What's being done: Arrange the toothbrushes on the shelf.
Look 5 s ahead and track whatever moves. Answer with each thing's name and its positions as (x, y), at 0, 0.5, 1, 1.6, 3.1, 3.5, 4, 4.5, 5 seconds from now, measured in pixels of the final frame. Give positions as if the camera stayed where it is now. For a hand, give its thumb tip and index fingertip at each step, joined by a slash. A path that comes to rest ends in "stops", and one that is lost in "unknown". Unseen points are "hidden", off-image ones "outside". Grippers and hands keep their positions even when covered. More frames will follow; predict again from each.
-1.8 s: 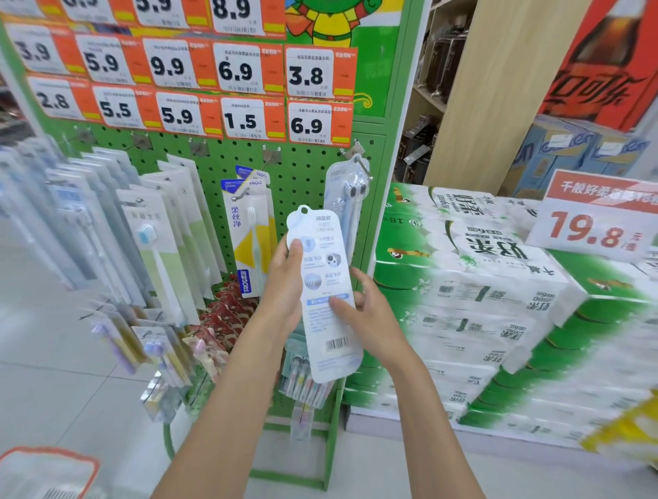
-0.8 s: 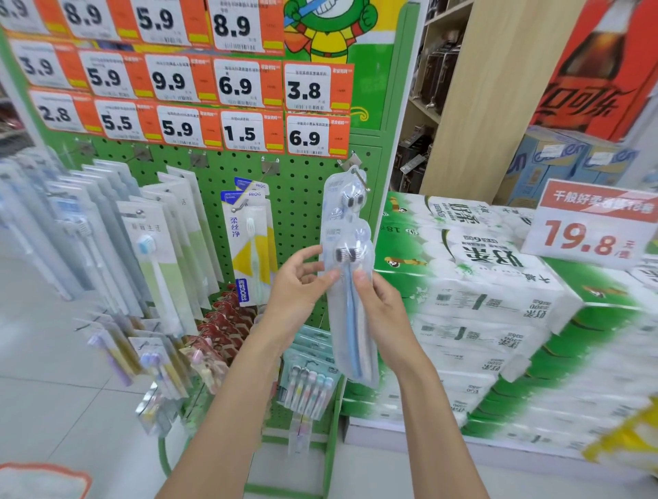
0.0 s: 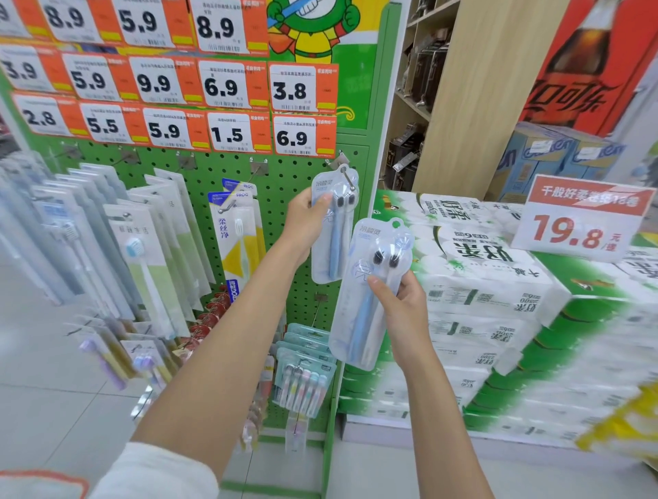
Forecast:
blue and white toothbrush twin pack: (369, 293) (398, 300) (391, 307) (373, 301) (332, 232) stops
blue and white toothbrush twin pack: (333, 224) (339, 252) (329, 271) (280, 297) (288, 321) (298, 323) (300, 316) (294, 280) (292, 296)
left hand: (329, 196)/(334, 192) (329, 215)/(343, 208) (324, 219)/(338, 207) (268, 246)/(280, 240) (281, 268)/(286, 259) (282, 265)/(287, 261) (279, 268)/(280, 251) (283, 242)/(262, 237) (257, 242)/(274, 230)
right hand: (369, 279)/(372, 264) (401, 280)/(403, 274) (398, 291)/(418, 303) (378, 282)/(374, 267) (306, 263)/(303, 259) (303, 308)/(300, 297) (304, 331)/(304, 304) (304, 319)/(307, 272) (300, 305)/(305, 270)

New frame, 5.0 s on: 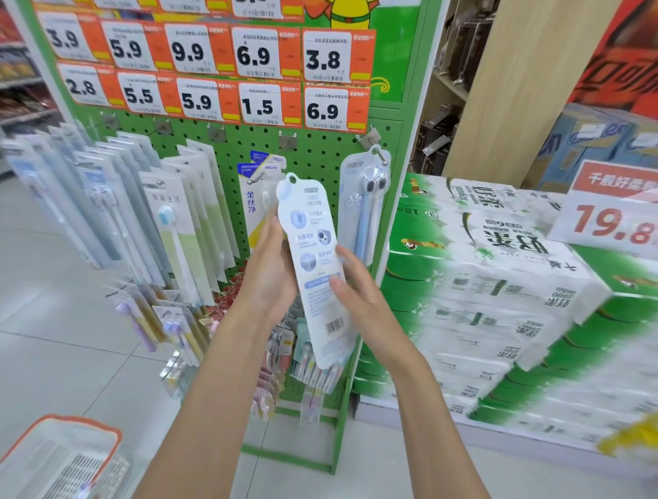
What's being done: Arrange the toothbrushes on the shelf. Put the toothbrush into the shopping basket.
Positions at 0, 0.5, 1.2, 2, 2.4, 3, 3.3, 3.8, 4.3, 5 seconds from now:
blue and white toothbrush twin pack: (317, 271) (306, 287) (355, 277) (362, 248) (369, 241) (362, 237) (362, 224) (362, 224) hidden hidden
left hand: (284, 215)/(301, 204) (270, 234)/(303, 229) (338, 250)/(314, 216) (356, 240)/(332, 197) (369, 242)/(351, 203) (358, 229)/(340, 196) (323, 235)/(314, 214) (185, 315)/(186, 316) (76, 351)/(77, 352) (107, 292)/(116, 288)
right hand: (325, 279)/(330, 246) (320, 342)/(333, 263) (349, 249)/(342, 245) (379, 220)/(372, 204) (385, 224)/(377, 215) (380, 213)/(385, 200) (377, 233)/(400, 215) (230, 310)/(222, 307) (120, 346)/(115, 340) (137, 318)/(137, 303)

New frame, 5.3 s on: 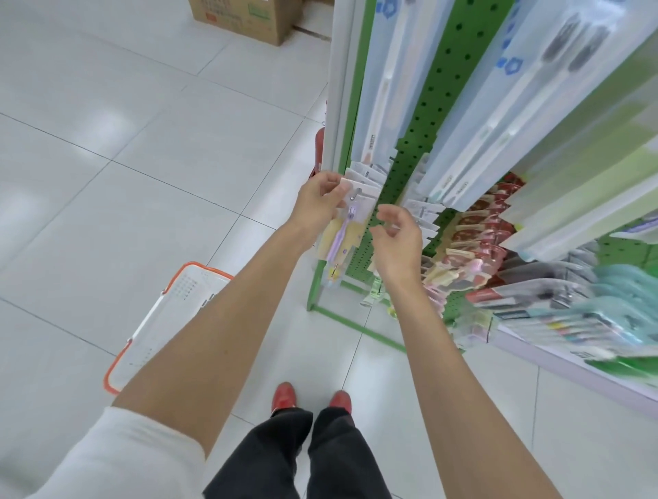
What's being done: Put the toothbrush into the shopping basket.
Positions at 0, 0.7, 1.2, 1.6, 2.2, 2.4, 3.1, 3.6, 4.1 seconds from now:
purple toothbrush in yellow-white pack: (342, 226) (305, 259) (280, 259) (270, 258) (248, 244) (249, 251) (264, 275) (245, 272) (212, 272)
left hand: (346, 184)/(347, 187) (282, 207)/(282, 210) (245, 214)/(253, 222) (244, 230)/(253, 240) (252, 238)/(260, 229) (247, 240)/(251, 231) (253, 246)/(268, 252) (233, 263)/(245, 253) (210, 307)/(215, 305)
right hand: (382, 229)/(379, 208) (344, 239)/(338, 221) (279, 236)/(286, 254) (277, 256)/(257, 251) (260, 282)/(259, 244) (271, 292)/(270, 271) (278, 283)/(261, 275) (256, 297)/(255, 275) (210, 293)/(227, 271)

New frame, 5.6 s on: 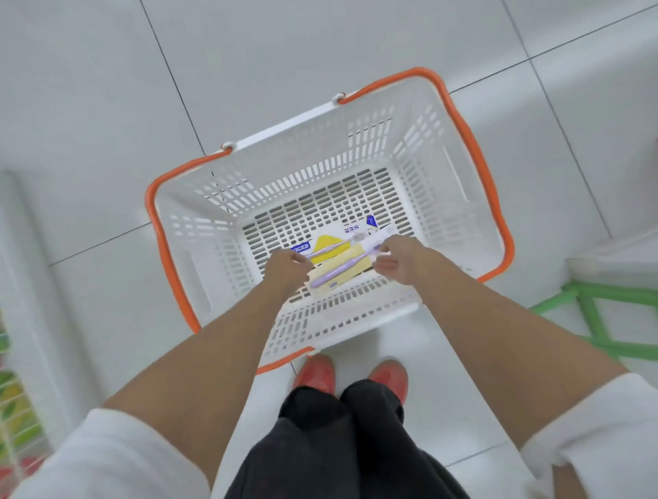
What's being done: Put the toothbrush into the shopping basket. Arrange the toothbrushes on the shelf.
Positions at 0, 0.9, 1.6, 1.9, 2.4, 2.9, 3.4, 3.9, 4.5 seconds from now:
purple toothbrush in yellow-white pack: (347, 263) (369, 283) stops

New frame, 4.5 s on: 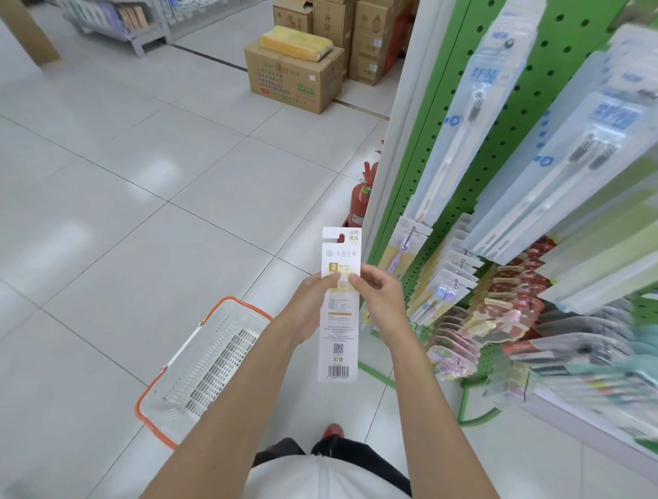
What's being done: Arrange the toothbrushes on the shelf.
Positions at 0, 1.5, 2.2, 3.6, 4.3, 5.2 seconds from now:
yellow toothbrush in yellow-white pack: (339, 305) (267, 308) (234, 370) hidden hidden hidden
purple toothbrush in yellow-white pack: (403, 248) (403, 248) (403, 248) (403, 248) (403, 253) (344, 310)
left hand: (340, 277)/(350, 275) (249, 329)/(251, 319) (220, 386)/(222, 381) (353, 280)/(361, 275) (400, 234)/(396, 235) (329, 260)/(336, 262)
right hand: (350, 278)/(347, 267) (279, 301)/(272, 301) (248, 361)/(247, 363) (376, 304)/(373, 297) (410, 283)/(406, 270) (359, 299)/(351, 295)

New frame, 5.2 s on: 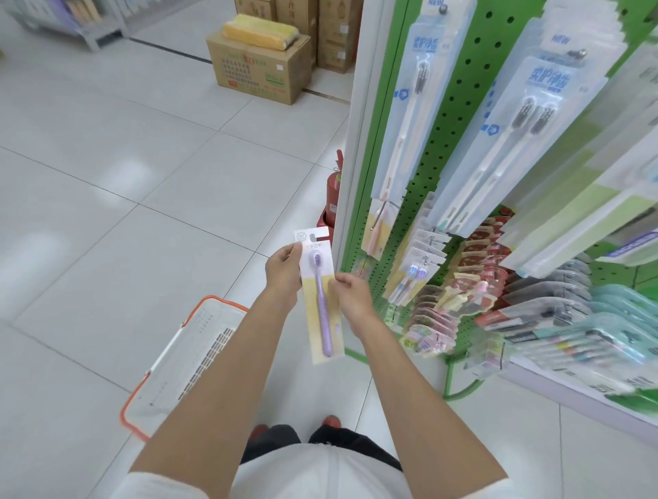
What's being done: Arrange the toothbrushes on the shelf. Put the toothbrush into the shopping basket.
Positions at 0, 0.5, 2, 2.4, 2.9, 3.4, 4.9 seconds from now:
purple toothbrush in yellow-white pack: (321, 296) (322, 290) (318, 294) (312, 282) (266, 290) (221, 320) hidden
left hand: (301, 247)/(308, 249) (305, 270)/(300, 261) (309, 266)/(317, 261) (294, 247)/(309, 254) (248, 299)/(247, 304) (196, 336)/(198, 332) (243, 301)/(245, 303)
right hand: (334, 284)/(326, 281) (327, 294)/(316, 294) (329, 295)/(319, 291) (300, 291)/(301, 269) (266, 290)/(256, 282) (239, 312)/(235, 310) (298, 296)/(293, 294)

